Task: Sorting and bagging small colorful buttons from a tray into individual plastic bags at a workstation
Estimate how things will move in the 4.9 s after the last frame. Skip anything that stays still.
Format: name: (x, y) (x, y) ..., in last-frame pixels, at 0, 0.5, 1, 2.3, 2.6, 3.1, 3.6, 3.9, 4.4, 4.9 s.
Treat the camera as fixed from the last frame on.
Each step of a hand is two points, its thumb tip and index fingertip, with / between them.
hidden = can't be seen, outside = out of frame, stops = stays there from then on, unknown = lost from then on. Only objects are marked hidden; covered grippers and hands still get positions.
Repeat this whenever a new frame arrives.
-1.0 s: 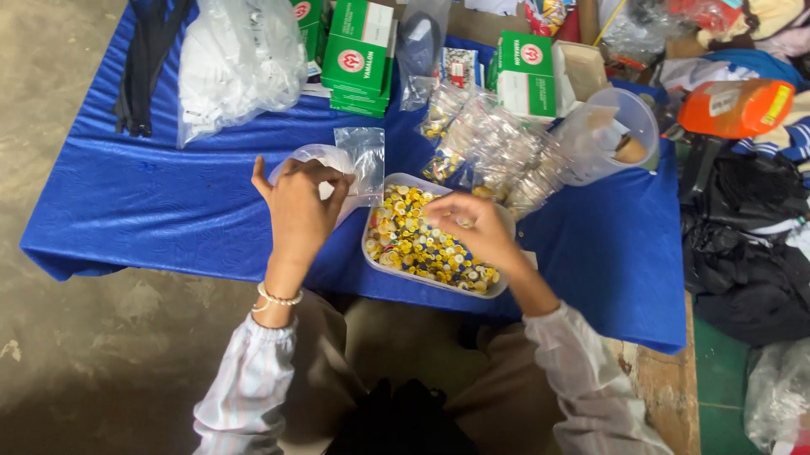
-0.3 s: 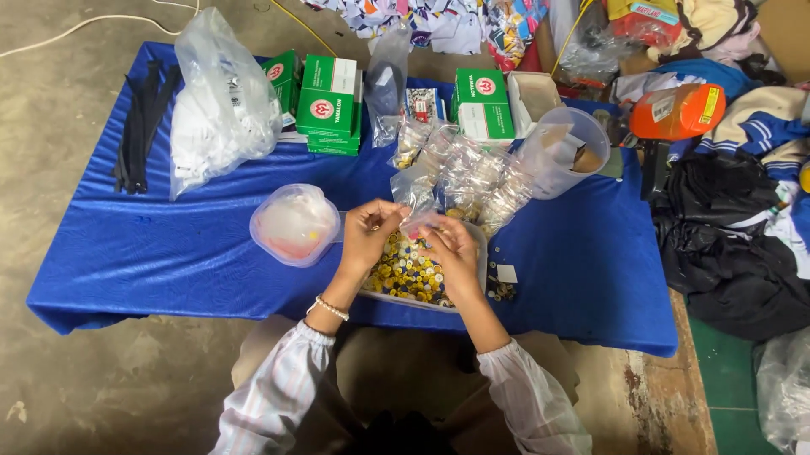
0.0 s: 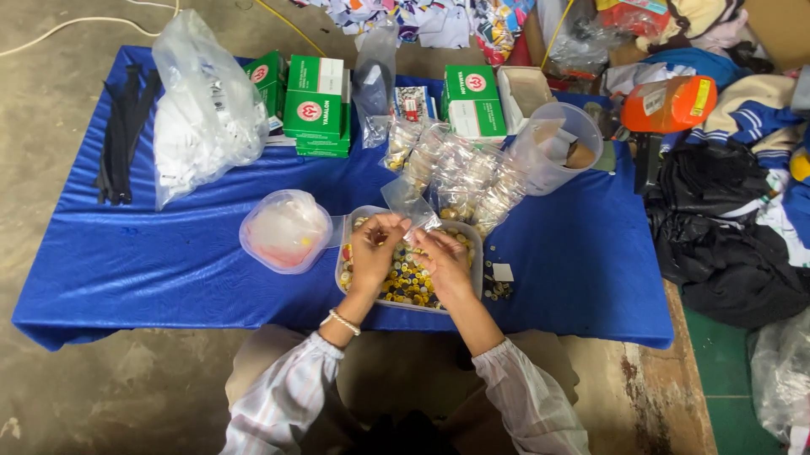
small clear plastic zip bag: (411, 210) (431, 235) (411, 239) (372, 222) (380, 227) (415, 256) (417, 252) (406, 242) (397, 236) (425, 254)
handful of colorful buttons: hidden hidden hidden hidden (385, 275) (447, 248) (426, 247) hidden hidden hidden
handful of colorful buttons: hidden hidden hidden hidden hidden hidden hidden hidden (410, 278) (450, 253)
left hand: (409, 221)/(404, 220) (422, 237)/(425, 241) (412, 240)/(401, 246) (384, 235)/(372, 202) (391, 243)/(379, 211) (421, 272)/(418, 239) (426, 266)/(417, 243) (420, 254)/(412, 232) (418, 245)/(406, 213) (426, 268)/(419, 245)
right hand: (417, 233)/(418, 231) (424, 247)/(423, 246) (422, 242)/(416, 235) (363, 283)/(373, 241) (382, 284)/(375, 265) (433, 256)/(431, 240) (434, 241)/(421, 229) (442, 249)/(433, 244) (399, 290)/(398, 275) (436, 263)/(431, 242)

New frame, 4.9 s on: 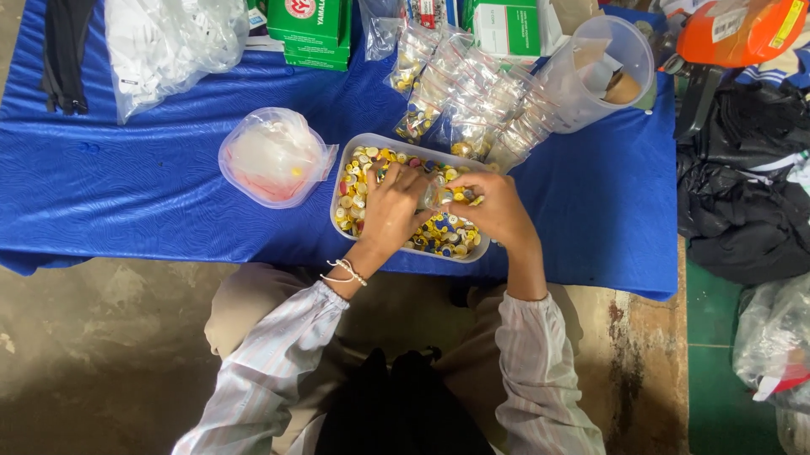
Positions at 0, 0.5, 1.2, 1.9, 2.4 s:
small clear plastic zip bag: (433, 193) (429, 194) (424, 197) (454, 109) (395, 65)
handful of colorful buttons: (463, 195) (438, 190) hidden hidden hidden
left hand: (433, 209)/(427, 183) (440, 203)/(430, 176) (450, 224)/(435, 167) (306, 172)/(306, 155) (225, 147)/(210, 132)
right hand: (446, 205)/(442, 181) (442, 179)/(439, 168) (442, 186)/(431, 176) (468, 128)/(464, 121) (406, 57)/(398, 48)

